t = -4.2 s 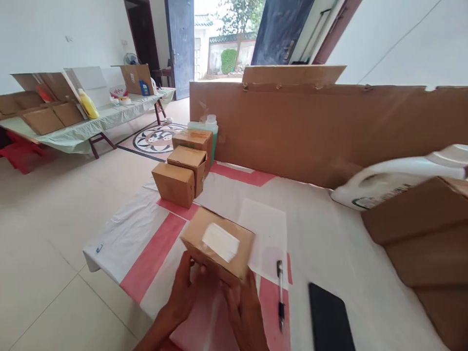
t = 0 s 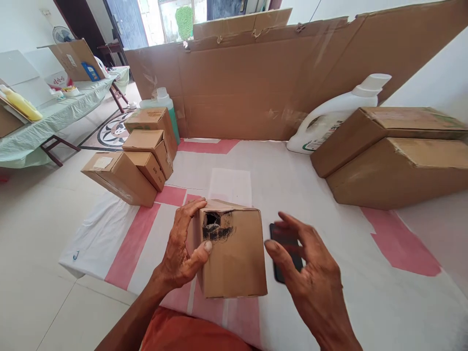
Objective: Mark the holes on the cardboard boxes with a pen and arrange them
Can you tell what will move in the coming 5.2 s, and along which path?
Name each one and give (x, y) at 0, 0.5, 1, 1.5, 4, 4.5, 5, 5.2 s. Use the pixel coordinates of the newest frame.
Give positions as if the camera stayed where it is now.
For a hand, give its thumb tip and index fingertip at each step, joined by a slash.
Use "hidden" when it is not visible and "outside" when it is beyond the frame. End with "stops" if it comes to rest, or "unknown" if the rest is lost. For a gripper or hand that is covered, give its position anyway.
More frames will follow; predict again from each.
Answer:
plain cardboard box with large blackened hole: (232, 251) (229, 252) (225, 243) (230, 243) (223, 246) (229, 250) (236, 254) (252, 231)
pen with black grip: hidden hidden hidden (256, 228) (260, 211) (256, 216) stops
black smartphone: (285, 250) (285, 250) (285, 250) (285, 250) (285, 250) (286, 250) (369, 280) (253, 292)
left hand: (210, 241)/(205, 203) (214, 222)/(217, 202) (210, 208)/(210, 192) (207, 207)/(210, 196) (212, 231)/(197, 195) unknown
right hand: (261, 238)/(267, 218) (226, 220)/(236, 210) (219, 206)/(229, 196) (252, 238)/(257, 250) (251, 227)/(251, 230) (278, 256)/(294, 258) (348, 278)/(304, 257) (285, 264)/(225, 280)

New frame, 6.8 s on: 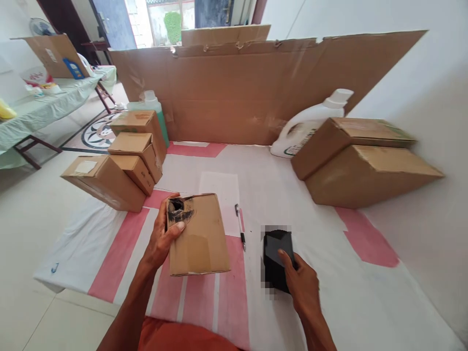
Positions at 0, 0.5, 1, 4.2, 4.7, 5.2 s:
plain cardboard box with large blackened hole: (197, 234) (197, 218) (200, 227) hidden (99, 213) (99, 213)
plain cardboard box with small circled hole: (367, 176) (367, 176) (367, 176) (374, 173) (236, 187) (184, 208)
left hand: (182, 219)/(179, 197) (163, 201)/(181, 195) (170, 232)/(172, 216) unknown
right hand: (279, 249)/(286, 266) (278, 253)/(288, 252) (216, 248)/(220, 229) (431, 190)/(389, 183) (259, 223)/(261, 204) (208, 235)/(211, 219)

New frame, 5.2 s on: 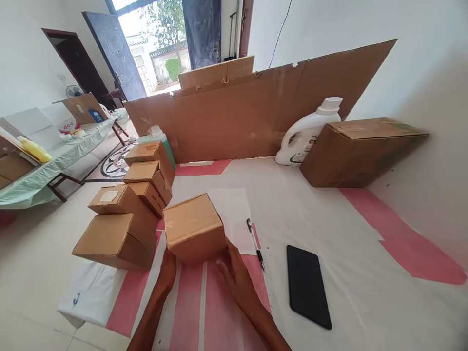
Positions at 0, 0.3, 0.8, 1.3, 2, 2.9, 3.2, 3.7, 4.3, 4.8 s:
plain cardboard box with small circled hole: (194, 229) (205, 243) (204, 255) (214, 259) (205, 325) (217, 339) (215, 333) (213, 327) (214, 327) (213, 331)
pen with black grip: (255, 244) (255, 244) (255, 244) (255, 244) (255, 244) (255, 244) (255, 244) (255, 244) (277, 253) (262, 269)
left hand: (172, 240)/(176, 227) (173, 252)/(175, 235) (163, 273)/(175, 246) (184, 245)/(181, 234) (202, 257)/(190, 232) (225, 264)/(222, 264) (221, 263)/(219, 266) (222, 274)/(214, 254) (233, 287)/(218, 258) (235, 286)/(219, 260)
right hand: (221, 257)/(222, 239) (231, 260)/(224, 256) (231, 290)/(232, 255) (247, 277)/(244, 259) (224, 284)/(226, 267) (233, 268)/(232, 255) (274, 275)/(303, 276) (284, 274)/(303, 274) (251, 249)/(250, 251) (233, 262)/(229, 262)

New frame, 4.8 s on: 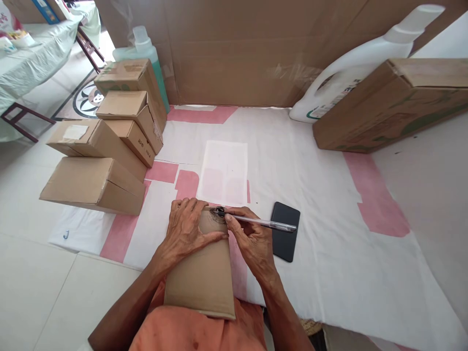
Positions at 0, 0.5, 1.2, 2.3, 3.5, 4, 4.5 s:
plain cardboard box with small circled hole: (200, 265) (199, 264) (204, 266) (181, 286) (198, 269) (194, 267) (195, 261)
pen with black grip: (257, 221) (274, 211) (246, 212) stops
black smartphone: (284, 232) (284, 232) (283, 226) (221, 264) (274, 240) (280, 242) (284, 241)
left hand: (224, 232)/(211, 210) (225, 234)/(210, 210) (220, 228)/(209, 208) (208, 220)/(209, 216) (219, 228)/(211, 207) (169, 211)/(164, 195) (169, 248)/(173, 224)
right hand: (228, 215)/(224, 214) (244, 209)/(244, 217) (266, 223)/(275, 226) (245, 241)/(195, 260) (294, 230)/(258, 234) (290, 237)/(289, 250) unknown

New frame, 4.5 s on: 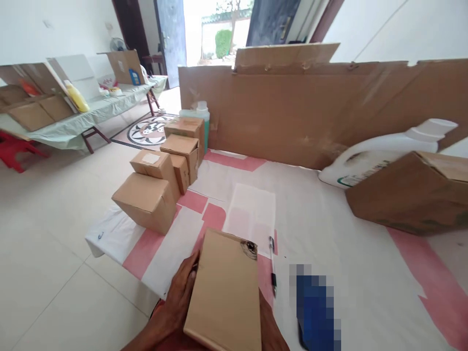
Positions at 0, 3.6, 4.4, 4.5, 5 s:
plain cardboard box with small circled hole: (225, 291) (120, 231) stops
cardboard box with green print: (409, 193) (229, 205) (233, 223) (232, 225) (235, 258)

